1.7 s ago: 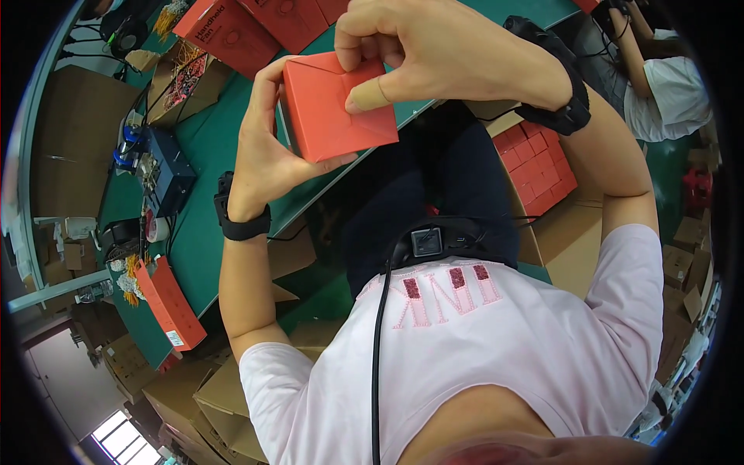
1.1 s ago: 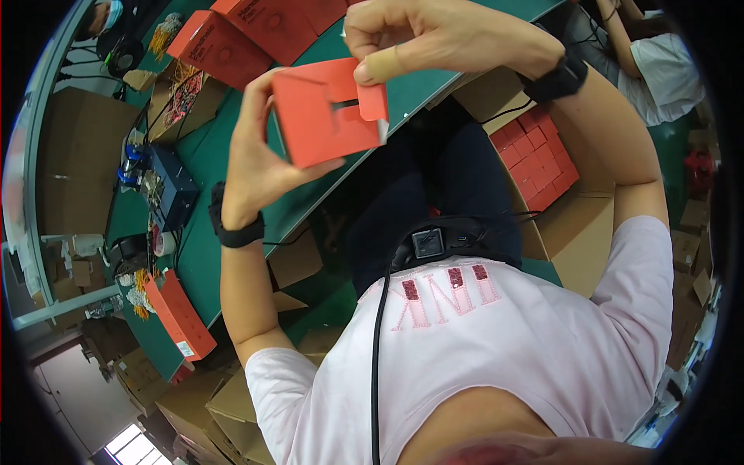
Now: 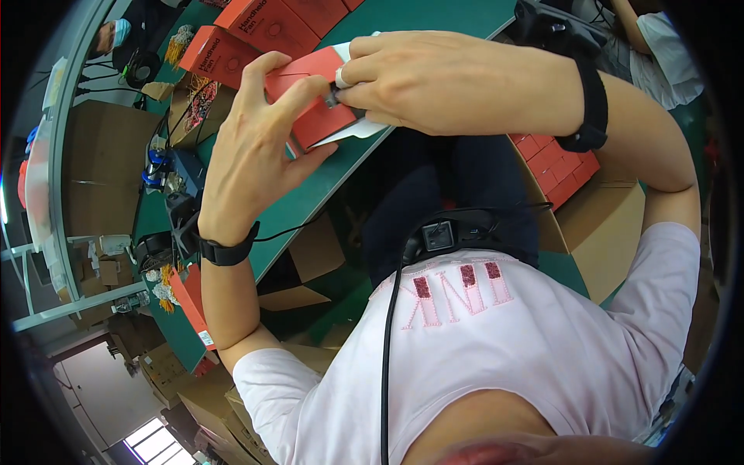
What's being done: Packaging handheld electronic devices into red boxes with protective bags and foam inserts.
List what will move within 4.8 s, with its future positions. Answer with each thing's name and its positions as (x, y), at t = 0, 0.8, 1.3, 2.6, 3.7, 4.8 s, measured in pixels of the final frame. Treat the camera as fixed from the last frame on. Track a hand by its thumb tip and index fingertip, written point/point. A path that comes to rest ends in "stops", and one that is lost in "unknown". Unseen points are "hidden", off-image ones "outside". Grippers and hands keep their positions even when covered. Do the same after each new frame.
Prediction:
red handheld fan box: (312, 102) (373, 90) (321, 113) (291, 124) (276, 144) (276, 144)
white protective bag: hidden hidden (379, 62) (365, 43) (391, 117) (388, 161)
left hand: (317, 141)/(323, 84) (407, 97)/(403, 45) (362, 105)/(334, 68) (375, 86)/(341, 60) (283, 143)/(322, 114) (312, 140)/(322, 109)
right hand: (386, 116)/(372, 98) (392, 64)/(396, 55) (423, 25)/(425, 25) outside (467, 140)/(474, 119) (445, 175)/(432, 157)

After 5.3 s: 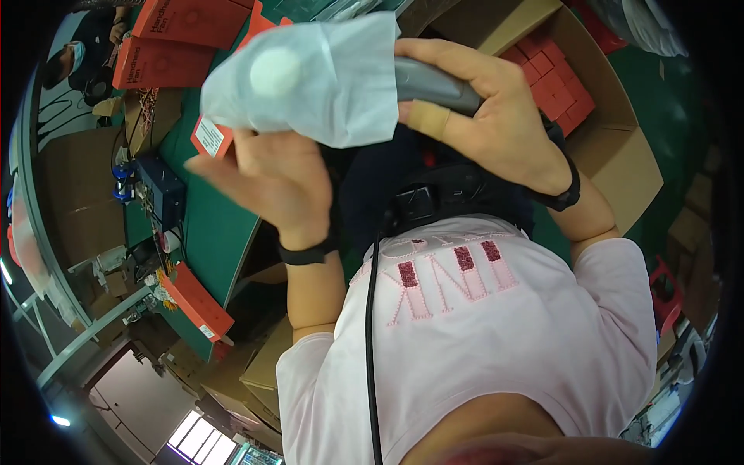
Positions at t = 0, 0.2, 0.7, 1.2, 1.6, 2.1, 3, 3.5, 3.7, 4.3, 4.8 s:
red handheld fan box: (217, 130) (217, 130) (217, 130) (217, 130) (217, 130) (217, 130) (217, 130) (217, 130) (225, 102) (227, 101) (231, 98)
white protective bag: (305, 84) (305, 101) (276, 98) (270, 106) (288, 105) (338, 13) (468, 28) outside outside (314, 12) outside
gray handheld fan: (401, 79) (378, 102) (358, 92) (356, 108) (399, 123) hidden hidden hidden hidden hidden hidden
left hand: (201, 134)/(238, 73) (234, 90)/(263, 60) (213, 111)/(225, 78) (211, 115)/(226, 77) (238, 95)/(212, 62) (405, 28)/(394, 9) (471, 100)/(448, 32) (388, 30)/outside (299, 40)/(249, 25) (287, 52)/(243, 33) (310, 42)/(258, 14)
right hand: (399, 116)/(386, 59) (385, 117)/(372, 79) (402, 103)/(380, 82) (414, 120)/(381, 91) (404, 94)/(380, 94) (445, 8)/(395, 15) (495, 36)/(435, 25) outside outside outside outside

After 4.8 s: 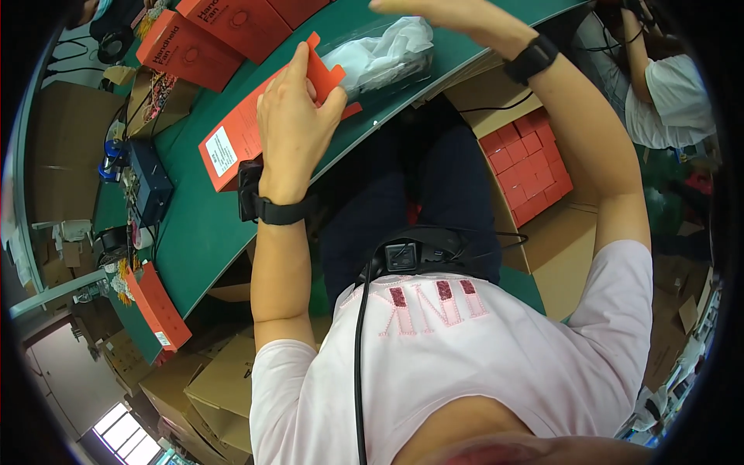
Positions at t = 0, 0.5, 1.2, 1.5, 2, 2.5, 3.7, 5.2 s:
red handheld fan box: (256, 128) (281, 114) (284, 89) (288, 96) (287, 109) (302, 96) (290, 107) (238, 107)
white protective bag: (378, 56) (353, 63) (214, 84) (223, 77) (223, 79) (240, 69) hidden (199, 68)
clear plastic tray: (389, 77) (366, 83) (278, 79) (200, 87) (173, 118) (239, 76) (224, 96) hidden
left hand: (340, 93)/(299, 47) (310, 133)/(267, 75) (264, 108)/(229, 58) (247, 76)/(227, 35) (254, 69)/(244, 25) (264, 78)/(250, 21) (278, 77)/(224, 62) (223, 59)/(229, 19)
right hand: (379, 5)/outside (358, 50)/(374, 65) (287, 102)/(267, 40) (272, 48)/(281, 31) (302, 52)/(280, 35) (324, 62)/(312, 32) (285, 113)/(289, 54) (235, 151)/(221, 93)

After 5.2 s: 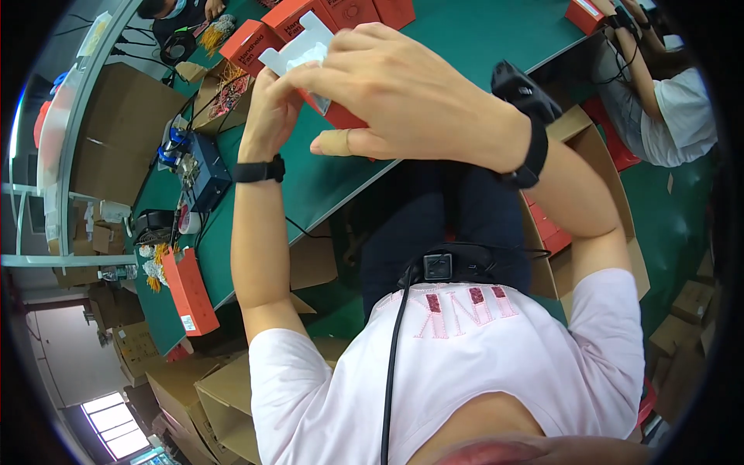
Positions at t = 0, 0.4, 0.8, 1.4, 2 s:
red handheld fan box: (325, 99) (342, 113) (341, 119) stops
white protective bag: (309, 58) (312, 89) (317, 102) hidden hidden
clear plastic tray: hidden (327, 78) (315, 98) (333, 109) (333, 85)
left hand: (310, 64)/(311, 36) (313, 80)/(297, 45) (333, 134)/(296, 63) (281, 75)/(297, 54) (320, 90)/(316, 38)
right hand: (326, 126)/(322, 80) (370, 107)/(372, 85) (357, 104)/(357, 77) (366, 124)/(359, 115) (361, 122)/(345, 118)

